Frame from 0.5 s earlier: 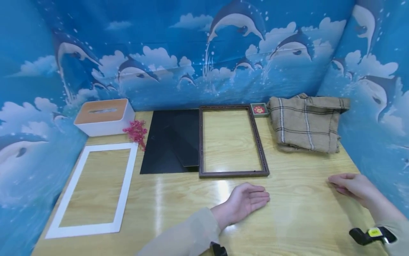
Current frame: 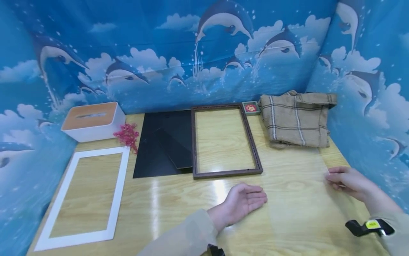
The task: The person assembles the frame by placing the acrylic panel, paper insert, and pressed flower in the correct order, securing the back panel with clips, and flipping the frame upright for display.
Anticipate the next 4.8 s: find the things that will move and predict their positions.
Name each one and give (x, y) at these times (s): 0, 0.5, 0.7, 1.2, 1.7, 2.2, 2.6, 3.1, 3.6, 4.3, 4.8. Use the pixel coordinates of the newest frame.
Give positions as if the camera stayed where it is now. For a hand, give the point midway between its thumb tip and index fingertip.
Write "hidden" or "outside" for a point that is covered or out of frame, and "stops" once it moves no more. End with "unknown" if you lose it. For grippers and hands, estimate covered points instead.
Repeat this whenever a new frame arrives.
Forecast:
clear acrylic panel: (300, 191) (306, 189) (308, 187) (298, 172) (271, 149) (249, 137) (235, 135) (232, 137) (229, 137) (226, 137) (223, 137)
left hand: (257, 189) (262, 193) (267, 197) (264, 186) (241, 169) (220, 155) (203, 144) (199, 142) (198, 143) (198, 163) (196, 168)

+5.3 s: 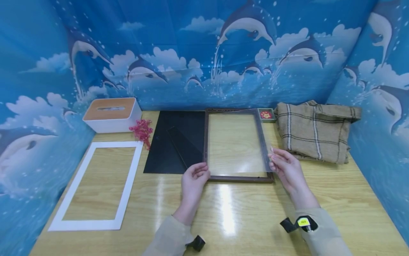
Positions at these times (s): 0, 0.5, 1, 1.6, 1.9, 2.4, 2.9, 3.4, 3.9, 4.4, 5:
right hand: (272, 153) (272, 152) (270, 152) (268, 154) (268, 155) (268, 157) (267, 158) (267, 157) (266, 158) stops

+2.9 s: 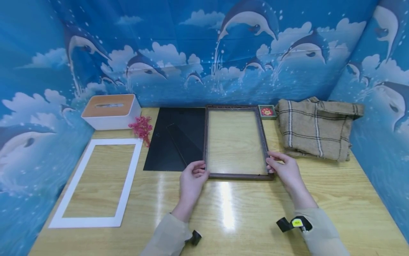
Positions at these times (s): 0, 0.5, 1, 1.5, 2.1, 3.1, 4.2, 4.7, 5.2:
left hand: (206, 167) (206, 167) (206, 167) (207, 168) (206, 168) (203, 166) (124, 165) (115, 172) (114, 175)
right hand: (268, 156) (268, 155) (267, 156) (266, 157) (265, 158) (266, 159) (191, 178) (147, 176) (133, 174)

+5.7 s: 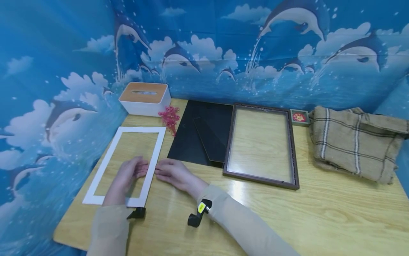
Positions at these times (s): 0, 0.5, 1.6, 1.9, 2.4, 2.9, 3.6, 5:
white paper mat insert: (128, 164) (133, 164) (171, 148) (185, 145) (209, 141) (234, 141) (261, 142) (265, 140)
left hand: (144, 160) (146, 159) (147, 152) (146, 152) (169, 153) (195, 157) (224, 157) (232, 159)
right hand: (157, 166) (155, 167) (198, 151) (213, 149) (240, 146) (267, 147) (294, 146) (296, 147)

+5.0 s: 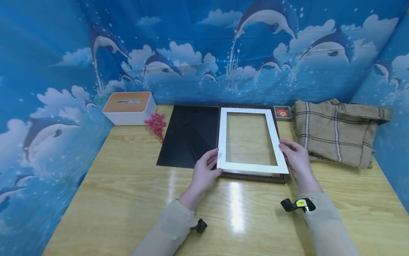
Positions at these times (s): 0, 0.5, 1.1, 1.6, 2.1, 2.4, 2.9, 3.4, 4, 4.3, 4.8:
left hand: (219, 160) (220, 161) (221, 163) (222, 164) (222, 164) (223, 163) (201, 149) (156, 131) (160, 135) (159, 136) (157, 137)

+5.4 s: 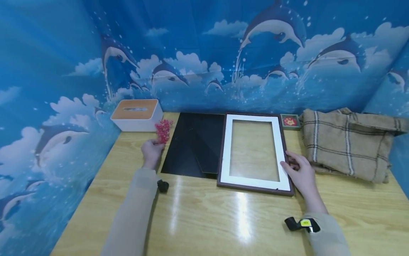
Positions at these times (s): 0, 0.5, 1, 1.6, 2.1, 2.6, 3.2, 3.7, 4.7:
pink pressed flower sprig: (164, 131) (162, 128) (191, 122) (246, 130) (254, 137) (255, 138) stops
left hand: (161, 144) (163, 140) (192, 136) (242, 143) (252, 149) (253, 151) (253, 151) (245, 153) (183, 147)

